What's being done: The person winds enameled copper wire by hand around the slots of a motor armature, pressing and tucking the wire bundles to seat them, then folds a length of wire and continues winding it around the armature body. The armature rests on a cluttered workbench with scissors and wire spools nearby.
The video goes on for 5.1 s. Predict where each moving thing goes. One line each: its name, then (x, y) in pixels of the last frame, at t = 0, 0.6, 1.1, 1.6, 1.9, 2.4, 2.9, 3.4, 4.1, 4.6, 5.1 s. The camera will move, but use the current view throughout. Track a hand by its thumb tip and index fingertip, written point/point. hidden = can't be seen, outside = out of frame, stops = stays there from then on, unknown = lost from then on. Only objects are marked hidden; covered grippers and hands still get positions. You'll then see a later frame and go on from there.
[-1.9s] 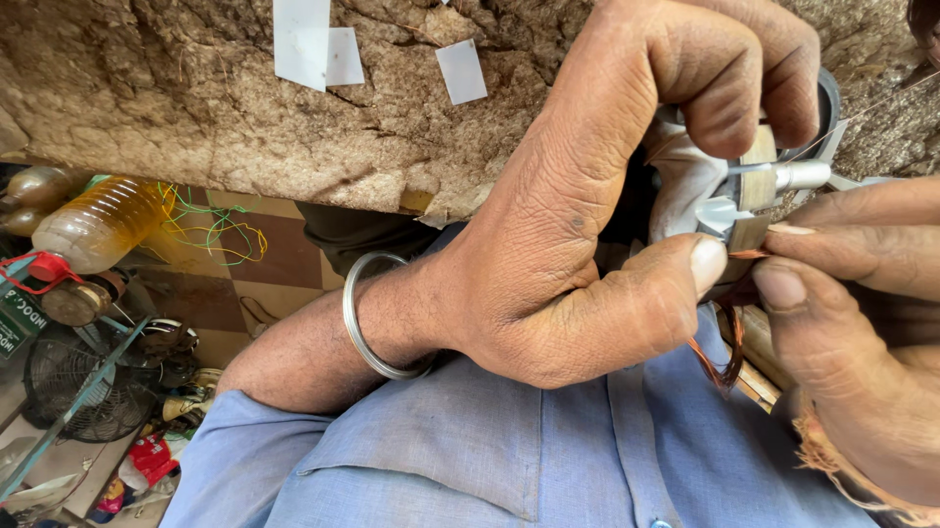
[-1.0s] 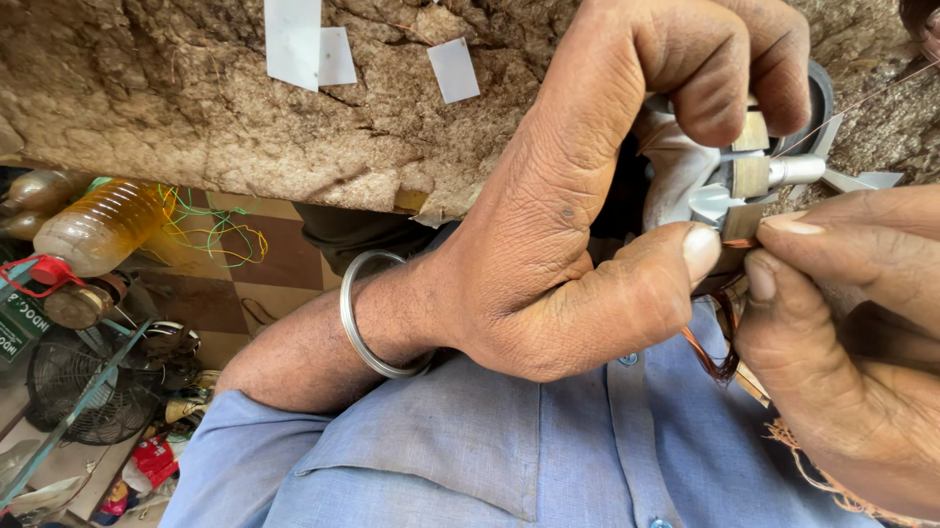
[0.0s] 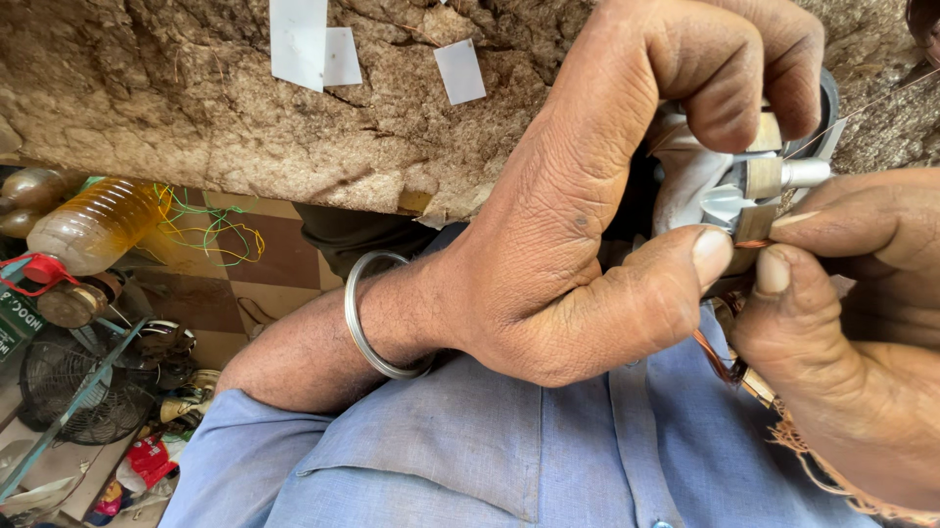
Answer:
motor armature with steel shaft: (749, 179) (739, 192) (744, 188) (745, 192) (740, 195) (740, 197) (736, 214) (742, 216) (735, 241) (749, 220) (756, 213)
small copper wire coil: (720, 326) (717, 331) (726, 322) (712, 328) (713, 329) (717, 328) (707, 332) (739, 319) (720, 273) (701, 258) (714, 236)
left hand: (680, 241)/(679, 163) (683, 236)/(696, 150) (686, 235)/(705, 146) (684, 234)/(707, 141) (685, 233)/(712, 143) (691, 237)/(713, 142) (693, 245)/(693, 164) (697, 231)/(703, 148) (697, 263)/(748, 93) (718, 283)/(747, 127) (720, 269)/(772, 148)
right hand: (768, 267)/(799, 244) (745, 273)/(763, 241) (751, 266)/(770, 225) (750, 286)/(786, 250) (739, 274)/(778, 244) (743, 272)/(777, 228) (750, 249)/(751, 235) (820, 278)/(846, 224) (738, 250)/(772, 220) (753, 252)/(783, 214) (759, 254)/(784, 215)

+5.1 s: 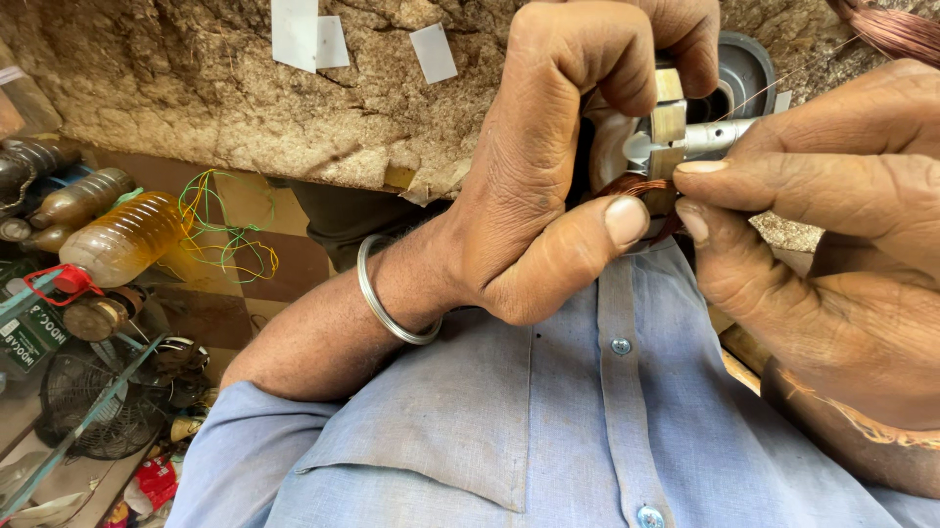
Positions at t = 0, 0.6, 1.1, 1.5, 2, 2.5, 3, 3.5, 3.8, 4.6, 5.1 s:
small copper wire coil: (643, 188) (662, 186) (651, 191) (646, 183) (658, 192) (666, 204) hidden hidden hidden hidden (653, 183)
left hand: (638, 208)/(659, 81) (660, 193)/(667, 151) (637, 191)/(643, 141) (628, 167)/(629, 136) (630, 180)/(650, 132) (645, 208)/(664, 154) (645, 220)/(677, 154) (636, 256)/(686, 166) (647, 248)/(665, 193) (610, 261)/(668, 183) (628, 253)/(656, 166)
right hand: (700, 216)/(713, 172) (697, 202)/(736, 142) (674, 200)/(720, 167) (687, 190)/(695, 149) (679, 199)/(719, 160) (673, 187)/(683, 161) (651, 216)/(678, 164) (665, 215)/(669, 202) (689, 210)/(707, 161) (690, 212)/(705, 172) (689, 221)/(686, 164)

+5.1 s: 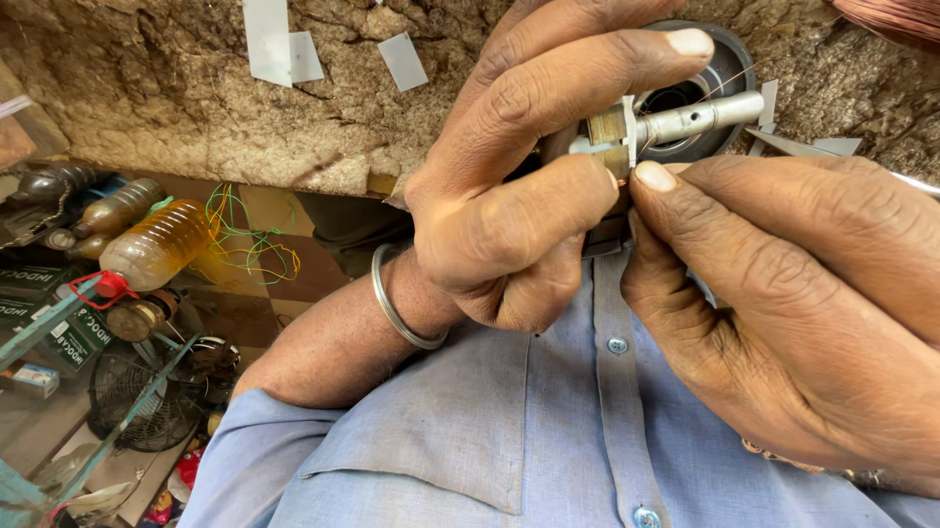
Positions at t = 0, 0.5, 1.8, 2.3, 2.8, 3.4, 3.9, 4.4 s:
motor armature with steel shaft: (609, 139) (601, 140) (562, 156) stops
small copper wire coil: (620, 188) (614, 188) (582, 202) stops
blue-handled scissors: (801, 150) hidden (840, 156) (858, 181) outside (498, 321) (499, 311) (495, 292)
small white insulation paper piece: (402, 62) (402, 62) (402, 62) (375, 113) (349, 164) (400, 205) (401, 226) (402, 209)
left hand: (564, 268)/(603, 175) (584, 248)/(608, 180) (294, 135)/(280, 125) (409, 130)/(398, 102) (315, 245)/(364, 235) (332, 265)/(361, 277) (330, 277)/(356, 290) (324, 257)/(356, 272)
right hand: (654, 227)/(641, 170) (650, 198)/(654, 143) (920, 226)/(932, 213) (894, 266)/(925, 236) (813, 446)/(795, 388) (527, 440)/(543, 394) (518, 417)/(531, 378) (512, 391)/(528, 364)

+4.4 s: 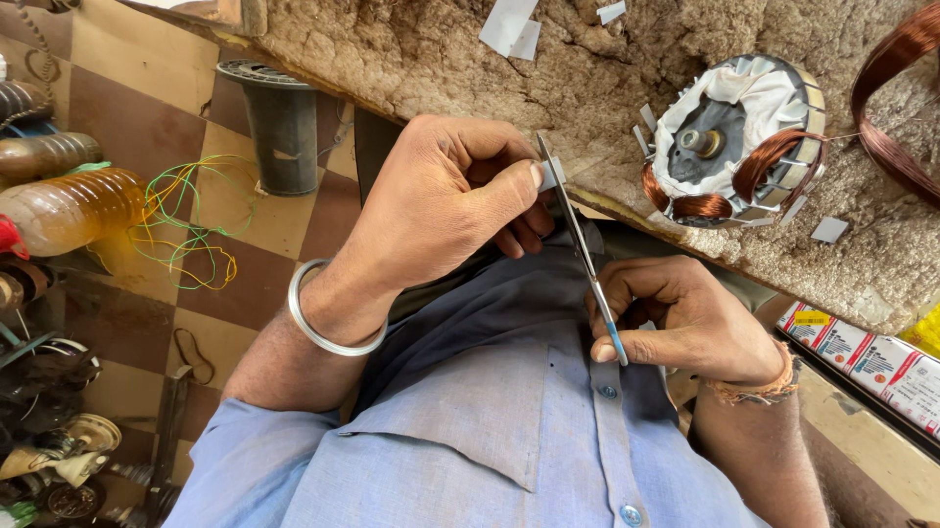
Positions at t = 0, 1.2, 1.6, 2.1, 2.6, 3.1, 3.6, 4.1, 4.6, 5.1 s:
motor armature with steel shaft: (737, 141) (737, 141) (737, 141) (737, 141) (737, 141) (737, 141) (737, 141) (727, 133) (710, 139) (712, 139)
small copper wire coil: (775, 166) (775, 166) (775, 166) (775, 166) (775, 166) (775, 166) (775, 166) (771, 138) (745, 155) (744, 161)
blue-handled scissors: (590, 271) (458, 43) stops
small white insulation paper piece: (549, 173) (397, 108) (486, 170) (593, 244) (693, 314) (709, 337) (700, 344) (770, 172) (749, 173) (744, 176)
left hand: (536, 168)/(548, 194) (414, 116)/(420, 127) (450, 177)/(455, 173) (648, 321)/(643, 311) (731, 333)/(738, 320) (764, 369)/(793, 333) (750, 354)/(764, 323) (790, 192)/(819, 100) (771, 200)/(781, 114) (773, 207)/(781, 115)
right hand: (602, 358)/(612, 339) (489, 153)/(507, 165) (554, 214)/(523, 166) (663, 340)/(714, 299) (739, 330)/(795, 303) (757, 334)/(792, 321) (745, 346)/(774, 322) (856, 164)/(896, 144) (811, 155)/(841, 138) (804, 155)/(846, 127)

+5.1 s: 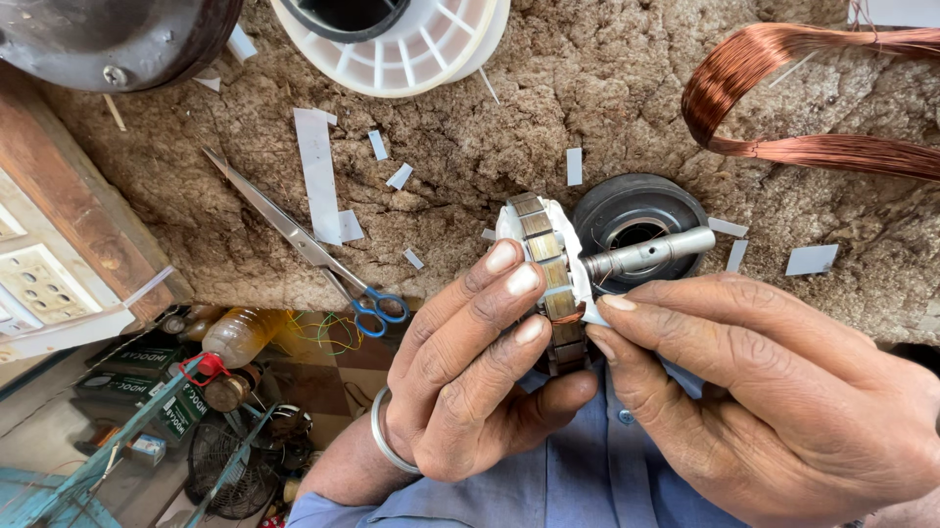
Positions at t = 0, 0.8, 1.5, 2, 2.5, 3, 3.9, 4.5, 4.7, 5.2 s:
small copper wire coil: (567, 317) hidden hidden (574, 342) hidden hidden hidden (579, 346) (573, 348) (564, 350)
small white insulation paper piece: (595, 312) (601, 324) (586, 332) hidden hidden hidden (588, 325) stops
left hand: (593, 384)/(533, 313) (597, 380)/(565, 341) (600, 372)/(561, 348) (599, 384)/(545, 344) (601, 370)/(566, 338) (594, 371)/(563, 332) (606, 373)/(557, 334) (598, 382)/(548, 341) stops
right hand: (601, 327)/(627, 295) (615, 356)/(615, 302) (604, 359)/(599, 314) (607, 357)/(598, 311) (598, 353)/(598, 306) (597, 345)/(595, 299) (606, 361)/(604, 314) (618, 359)/(601, 324) (609, 362)/(612, 321) (603, 378)/(613, 325)

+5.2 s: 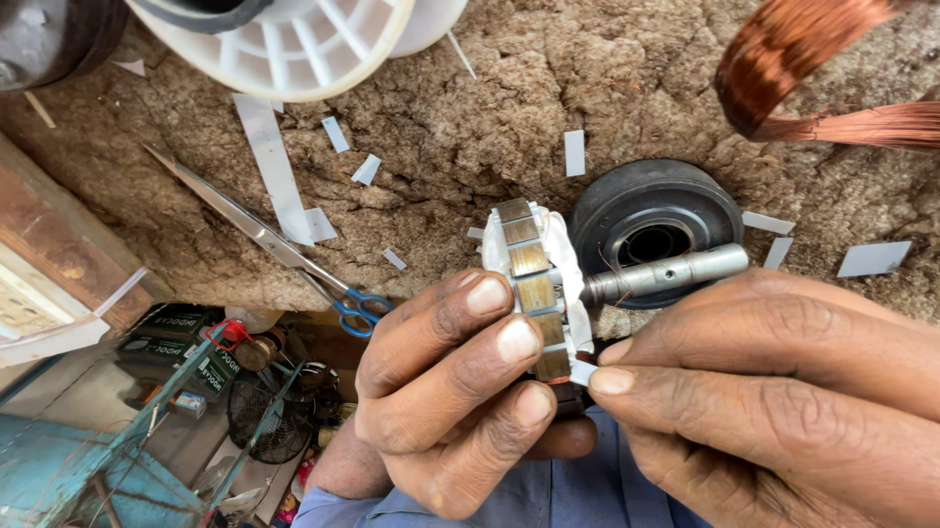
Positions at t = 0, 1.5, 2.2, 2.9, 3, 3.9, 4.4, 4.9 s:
small copper wire coil: (558, 380) (561, 377) (560, 379) (554, 380) (556, 378) (538, 378) (536, 377) (528, 377)
left hand: (595, 430)/(533, 394) (586, 421)/(534, 381) (594, 428)/(533, 382) (592, 431)/(543, 380) (592, 434)/(544, 379) (590, 430)/(522, 407) stops
right hand: (600, 424)/(611, 372) (582, 399)/(597, 347) (592, 408)/(595, 366) (591, 401)/(609, 353) (585, 390)/(601, 349) (608, 385)/(627, 346) (590, 376)/(622, 352) (602, 373)/(634, 330)

